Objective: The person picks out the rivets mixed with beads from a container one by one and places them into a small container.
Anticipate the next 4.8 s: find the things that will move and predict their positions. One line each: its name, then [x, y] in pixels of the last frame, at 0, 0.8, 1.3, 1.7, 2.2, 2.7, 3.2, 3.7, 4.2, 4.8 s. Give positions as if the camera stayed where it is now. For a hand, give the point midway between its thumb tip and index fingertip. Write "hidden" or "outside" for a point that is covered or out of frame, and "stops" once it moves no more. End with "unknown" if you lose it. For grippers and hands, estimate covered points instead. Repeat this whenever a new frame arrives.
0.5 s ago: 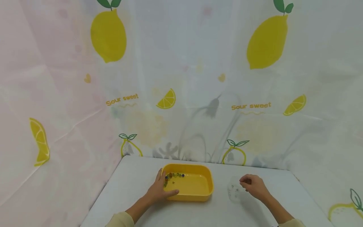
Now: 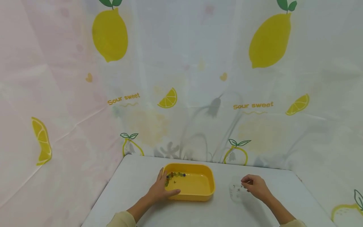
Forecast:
right hand: [240, 185] [248, 173] [248, 175] [242, 173] [238, 175] [233, 173] [226, 172] [214, 172] [202, 173] [186, 174]

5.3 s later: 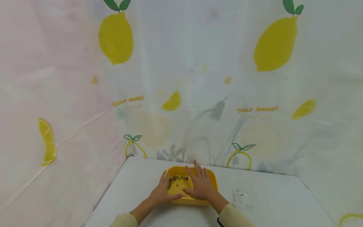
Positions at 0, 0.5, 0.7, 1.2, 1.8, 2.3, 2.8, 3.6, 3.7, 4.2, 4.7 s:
small metal rivet: [177, 185] [177, 185] hidden hidden hidden hidden [184, 184] [196, 178] [196, 179] [198, 172] [219, 172]
right hand: [181, 178] [175, 181] [173, 188] [174, 191] [177, 191] [179, 189] [180, 184] [193, 179] [193, 179] [196, 172] [217, 171]

